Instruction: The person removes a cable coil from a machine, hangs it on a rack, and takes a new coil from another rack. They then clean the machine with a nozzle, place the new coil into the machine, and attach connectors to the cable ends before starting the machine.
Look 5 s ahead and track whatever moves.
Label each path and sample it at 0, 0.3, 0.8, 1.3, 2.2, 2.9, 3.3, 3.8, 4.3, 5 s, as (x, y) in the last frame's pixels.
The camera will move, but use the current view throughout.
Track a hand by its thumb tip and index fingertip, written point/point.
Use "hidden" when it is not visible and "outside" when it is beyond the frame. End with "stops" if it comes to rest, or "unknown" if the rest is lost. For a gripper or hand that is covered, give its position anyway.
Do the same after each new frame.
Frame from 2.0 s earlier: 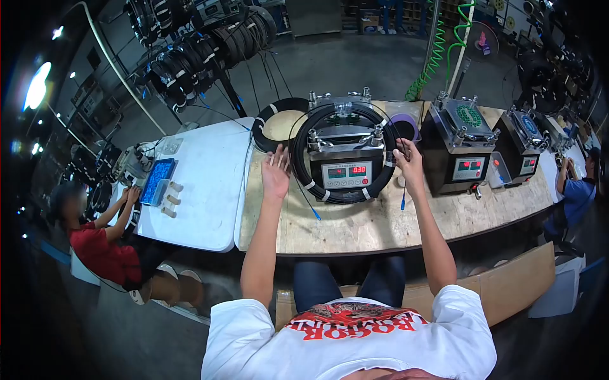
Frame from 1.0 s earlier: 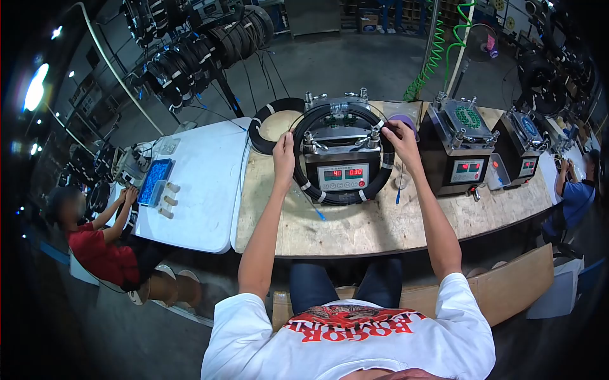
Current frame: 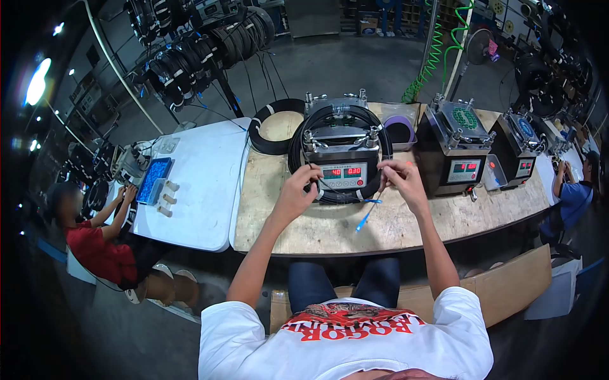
black cable coil with white ties: (341, 154) (342, 155) (342, 154) (342, 154) (342, 154) (340, 154) (342, 153) (356, 153) (359, 151) (342, 153)
blue fiber connector: (374, 201) (340, 239) (343, 123) (333, 128) (350, 139) (353, 157) (339, 156) (340, 153) (336, 146) (325, 140)
blue fiber connector: (362, 224) (375, 219) (368, 120) (352, 132) (355, 142) (359, 159) (346, 158) (339, 157) (334, 154) (345, 139)
left hand: (322, 187)/(320, 180) (321, 207)/(325, 199) (345, 159)/(346, 141) (340, 134)/(353, 127) (350, 147)/(356, 161) (353, 161)/(361, 174) (339, 159)/(355, 161) (344, 156)/(350, 145) (334, 147)/(343, 139) (325, 139)/(335, 128)
right hand: (386, 168)/(378, 166) (388, 195)/(388, 184) (355, 156)/(350, 158) (349, 162)/(346, 173) (358, 133)/(359, 138) (356, 149)/(354, 146) (399, 123)/(394, 123) (472, 187)/(472, 189) (509, 170)/(515, 160) (345, 145)/(344, 143)

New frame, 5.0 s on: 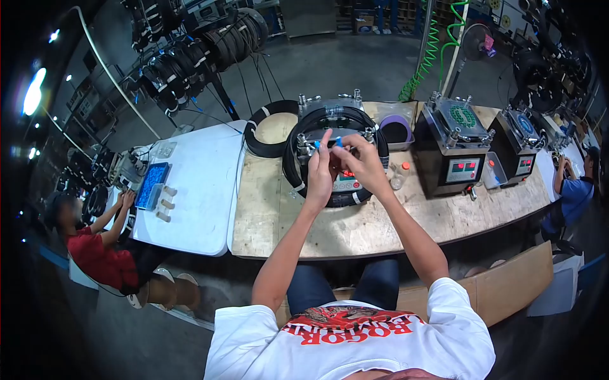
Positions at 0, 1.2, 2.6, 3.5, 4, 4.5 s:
blue fiber connector: (318, 144) (316, 91) hidden (324, 108) hidden hidden
blue fiber connector: (338, 142) (345, 93) hidden (337, 104) stops
left hand: (318, 143)/(328, 131) (315, 91)/(315, 90) (313, 96)/(315, 95) (321, 102)/(322, 99) (322, 100)/(326, 99) (330, 99)/(333, 92)
right hand: (338, 149)/(337, 147) (350, 91)/(348, 90) (336, 100)/(330, 96) (347, 116)/(342, 102) (349, 118)/(344, 103) (358, 110)/(354, 101)

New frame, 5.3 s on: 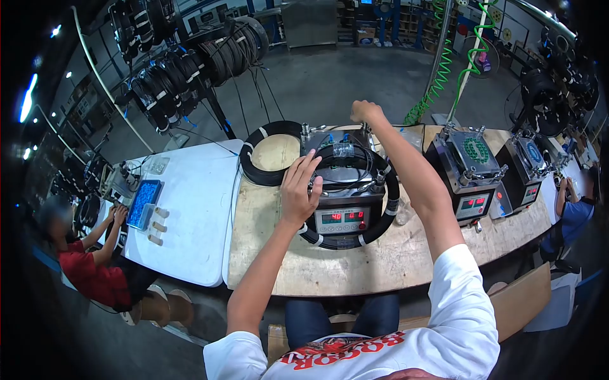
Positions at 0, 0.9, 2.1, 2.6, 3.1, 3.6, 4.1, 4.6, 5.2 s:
left hand: (319, 176)/(318, 158) (300, 208)/(286, 194) (298, 209)/(285, 195) (298, 209)/(287, 194) (319, 127)/(304, 124) (292, 121)/(294, 125) (293, 121)/(301, 123) (290, 115)/(296, 117) (292, 117)/(296, 123)
right hand: (351, 118)/(358, 113) (365, 111)/(376, 121) (364, 110)/(371, 108) (395, 173)/(389, 175) (397, 180)/(388, 190) (396, 183)/(390, 189) (396, 187)/(390, 191) (374, 163)/(380, 153) (374, 165)/(380, 153)

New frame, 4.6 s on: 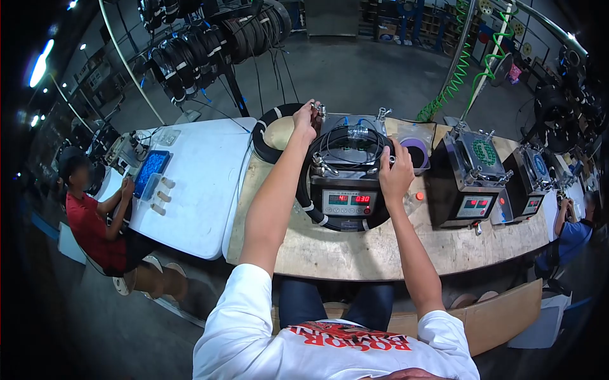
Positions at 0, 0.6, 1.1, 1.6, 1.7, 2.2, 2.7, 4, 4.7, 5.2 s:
left hand: (307, 97)/(313, 99) (310, 98)/(313, 104) (316, 104)/(317, 101) (344, 182)/(333, 173) (338, 179)/(325, 171) (304, 169)/(301, 166) (308, 174)/(305, 166) (310, 165)/(303, 169) (309, 164)/(302, 153) (309, 165)/(302, 154)
right hand: (386, 149)/(392, 140) (385, 151)/(392, 140) (386, 151)/(393, 141) (385, 151)/(393, 141) (384, 151)/(393, 141) (390, 167)/(402, 151) (396, 189)/(408, 173) (405, 173)/(400, 167) (406, 174)/(405, 170) (408, 167)/(408, 159)

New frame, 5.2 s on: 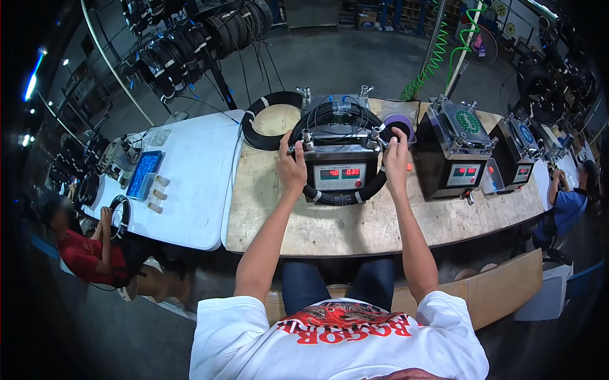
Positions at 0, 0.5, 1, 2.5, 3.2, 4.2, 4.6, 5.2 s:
left hand: (299, 141)/(291, 132) (299, 141)/(292, 133) (299, 141)/(291, 133) (302, 85)/(303, 91) (304, 84)/(300, 96) (291, 114)/(291, 133) (282, 139)/(293, 157) (280, 139)/(290, 157)
right hand: (393, 137)/(392, 130) (355, 186)/(376, 157) (356, 185)/(374, 157) (365, 86)/(367, 82) (375, 82)/(370, 87) (371, 111)/(374, 109) (391, 131)/(381, 153) (388, 151)/(387, 150)

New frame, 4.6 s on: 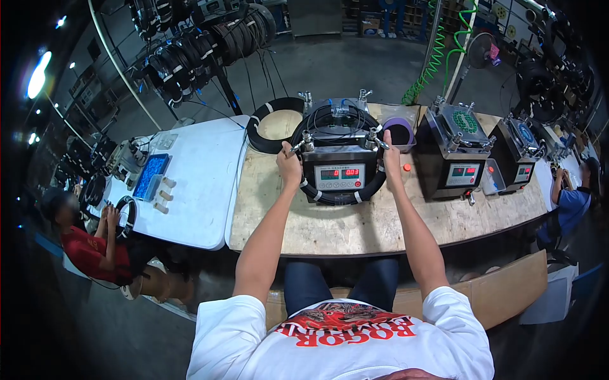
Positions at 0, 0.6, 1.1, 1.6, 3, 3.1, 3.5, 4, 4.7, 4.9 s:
left hand: (284, 140)/(295, 158) (282, 141)/(292, 159) (284, 142)/(292, 152) (304, 171)/(286, 170) (284, 137)/(296, 144) (291, 125)/(298, 122) (302, 129)/(303, 121) (301, 143)/(297, 129) (298, 148)/(292, 136) (298, 151)/(292, 139)
right hand: (388, 132)/(379, 153) (386, 151)/(385, 151) (377, 168)/(392, 159) (376, 169)/(392, 160) (387, 131)/(384, 128) (381, 125)/(380, 116) (371, 126)/(375, 114) (381, 134)/(382, 125) (380, 149)/(387, 133) (382, 150)/(389, 135)

